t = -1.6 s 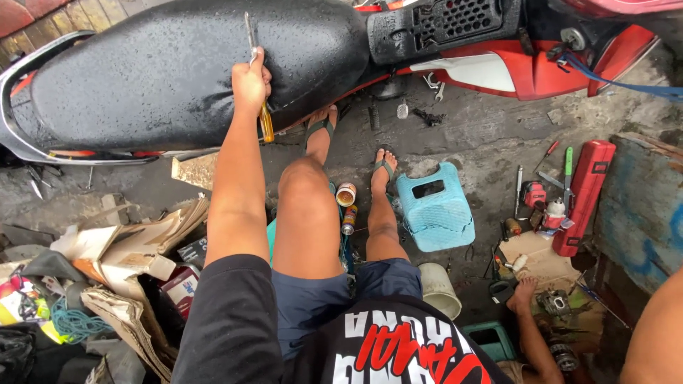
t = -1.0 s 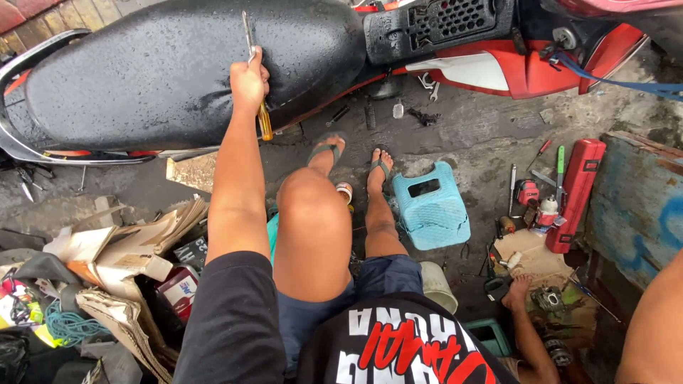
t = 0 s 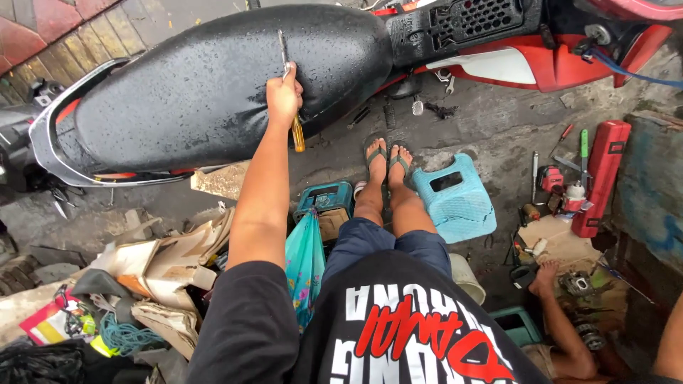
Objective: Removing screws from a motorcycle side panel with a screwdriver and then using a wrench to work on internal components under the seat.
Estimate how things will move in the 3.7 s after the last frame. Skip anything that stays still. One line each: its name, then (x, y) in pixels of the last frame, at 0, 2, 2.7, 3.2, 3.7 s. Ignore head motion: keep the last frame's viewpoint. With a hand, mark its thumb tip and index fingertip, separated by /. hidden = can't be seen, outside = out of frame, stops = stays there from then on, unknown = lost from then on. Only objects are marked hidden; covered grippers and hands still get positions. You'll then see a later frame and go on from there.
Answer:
yellow-handled screwdriver: (291, 96) (296, 96) (290, 94) (291, 96) (277, 89)
small metal wrench: hidden hidden hidden (288, 84) (261, 74)
left hand: (291, 65)/(293, 94) (298, 58)/(300, 89) (293, 57)/(292, 83) (297, 59)/(296, 81) (259, 53)/(272, 87)
right hand: (539, 282)/(550, 256) outside outside unknown

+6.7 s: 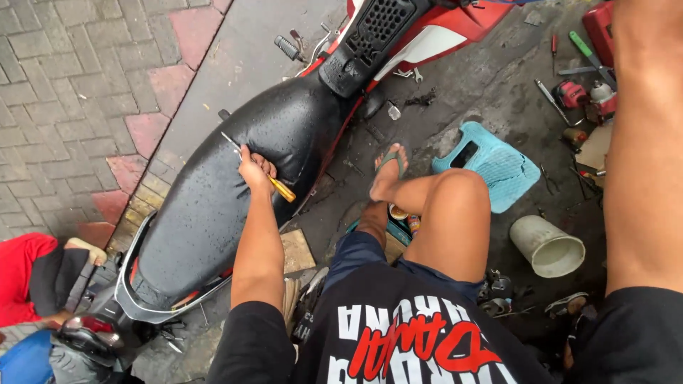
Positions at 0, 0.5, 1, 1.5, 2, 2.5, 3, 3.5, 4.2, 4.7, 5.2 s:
yellow-handled screwdriver: (263, 172) (251, 164) (329, 177) (422, 131) (392, 126) (363, 142) (452, 111) (623, 109) (640, 34) outside outside
small metal wrench: (248, 162) (237, 152) hidden hidden hidden hidden hidden hidden hidden hidden hidden
left hand: (240, 146)/(258, 165) (231, 138)/(248, 157) (313, 154)/(322, 171) (419, 87)/(423, 117) (388, 83)/(396, 115) (361, 99)/(367, 131) (443, 50)/(452, 69) (573, 24)/(579, 32) outside/(634, 4) outside outside

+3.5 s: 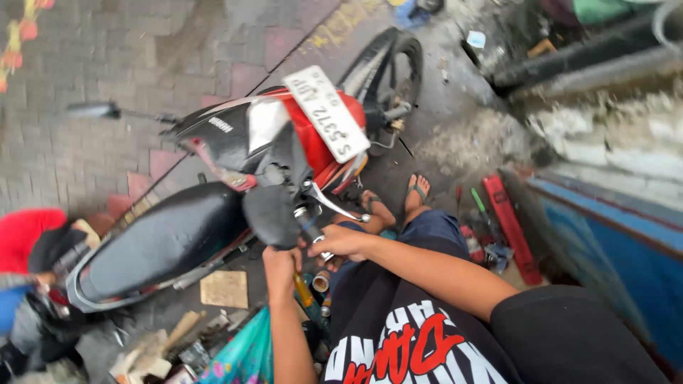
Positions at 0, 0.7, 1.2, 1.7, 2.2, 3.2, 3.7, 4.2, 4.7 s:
yellow-handled screwdriver: (299, 284) (290, 254) (324, 251) (334, 251) (333, 243) (345, 244) (341, 243) (338, 244) (335, 242)
left hand: (285, 235)/(296, 237) (298, 232)/(297, 239) (342, 225)/(322, 239) (326, 226)/(321, 236) (328, 223)/(318, 232) (323, 225)/(327, 220) (328, 220)/(321, 225) (329, 222)/(317, 228) (330, 221)/(315, 227)
right hand: (306, 257)/(312, 253) (302, 250)/(308, 252) (366, 244)/(364, 233) (377, 197)/(380, 192) (365, 155)/(364, 156) (354, 200)/(345, 196) (360, 193)/(355, 198) stops

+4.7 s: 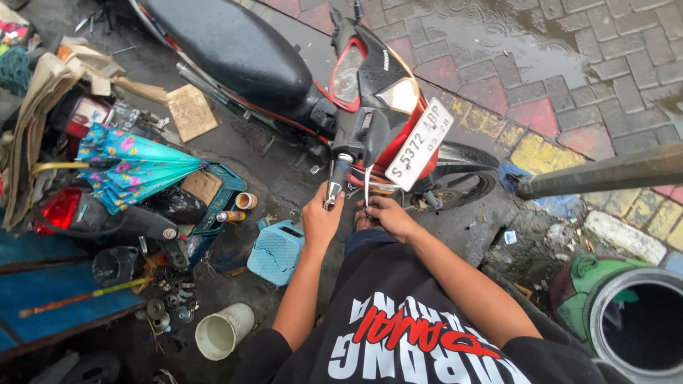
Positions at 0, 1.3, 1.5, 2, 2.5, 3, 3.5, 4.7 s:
yellow-handled screwdriver: (327, 205) hidden hidden (329, 211) (328, 212) (329, 208) (328, 206) (328, 244)
left hand: (344, 194)/(330, 183) (344, 198)/(324, 185) (343, 199)/(328, 194) (346, 193)/(335, 196) (340, 192)/(336, 193) (341, 192)/(329, 187) (341, 192)/(331, 191) (324, 224)/(331, 219)
right hand: (367, 207)/(359, 204) (397, 194)/(393, 194) (393, 187)/(389, 188) (418, 180)/(414, 181) (419, 198)/(414, 199) (407, 175)/(404, 175) (363, 195)/(355, 165) (332, 200)/(326, 190)

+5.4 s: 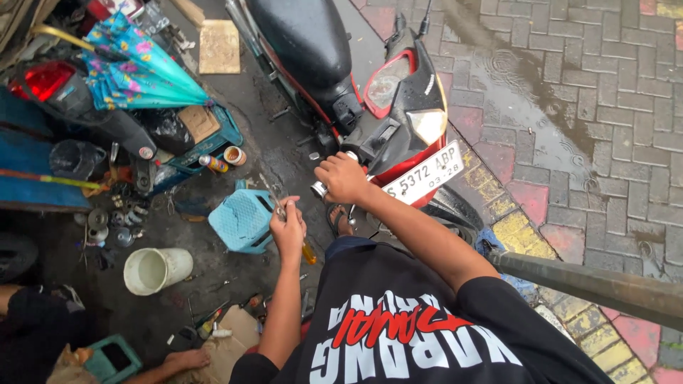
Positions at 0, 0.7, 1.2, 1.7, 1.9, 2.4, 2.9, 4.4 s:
yellow-handled screwdriver: (291, 224) (294, 221) (299, 217) (303, 214) (303, 215) (304, 212) (305, 208) (320, 196)
left hand: (289, 205)/(298, 202) (298, 205)/(303, 202) (308, 203)/(312, 199) (311, 202)/(313, 196) (311, 201)/(313, 195) (311, 199)/(311, 193) (316, 197)/(314, 188) (342, 201)/(320, 187)

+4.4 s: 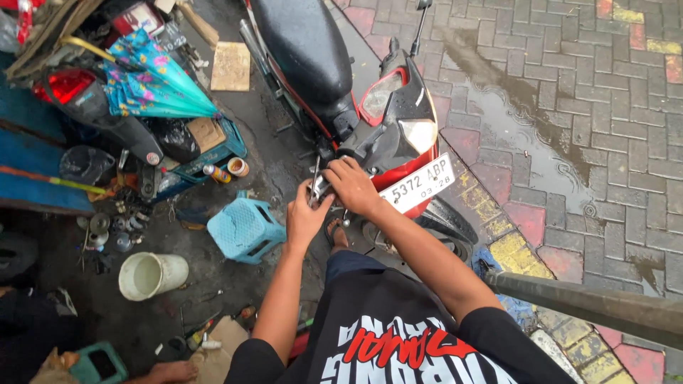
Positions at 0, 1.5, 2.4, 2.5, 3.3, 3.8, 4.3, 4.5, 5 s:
yellow-handled screwdriver: (313, 192) (306, 198) (364, 243) (390, 246) (501, 230) (626, 108) outside (564, 20) outside
left hand: (333, 197)/(313, 185) (327, 191)/(316, 180) (371, 247)/(367, 243) (398, 251)/(393, 246) (508, 234)/(500, 229) (649, 118)/(649, 132) outside (531, 11)/(544, 10) outside
right hand: (327, 182)/(325, 172) (331, 201)/(337, 187) (407, 264)/(409, 258) (422, 265)/(423, 260) (593, 267)/(597, 264) (682, 155)/(678, 155) outside/(603, 10) outside/(564, 14) outside

